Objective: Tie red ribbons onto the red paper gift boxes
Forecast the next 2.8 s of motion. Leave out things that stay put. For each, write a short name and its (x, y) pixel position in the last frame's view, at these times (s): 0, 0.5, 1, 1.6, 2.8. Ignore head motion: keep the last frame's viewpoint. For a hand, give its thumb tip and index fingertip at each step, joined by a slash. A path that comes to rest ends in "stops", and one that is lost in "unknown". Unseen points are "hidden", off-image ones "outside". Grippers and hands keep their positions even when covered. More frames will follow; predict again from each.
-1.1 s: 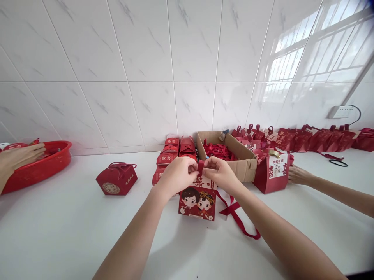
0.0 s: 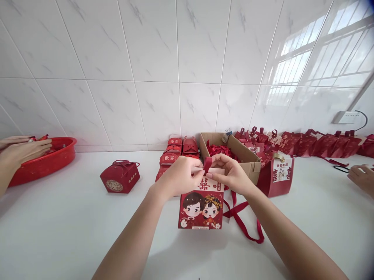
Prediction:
red gift box with cartoon couple: (202, 203) (202, 203) (206, 203) (203, 204) (210, 196)
left hand: (200, 173)/(190, 175) (209, 174)/(195, 177) (203, 174)/(197, 178) (198, 179)/(193, 175) (201, 175)/(200, 177)
right hand: (208, 176)/(209, 164) (210, 171)/(209, 165) (211, 172)/(210, 165) (213, 171)/(209, 165) (215, 179)/(212, 177)

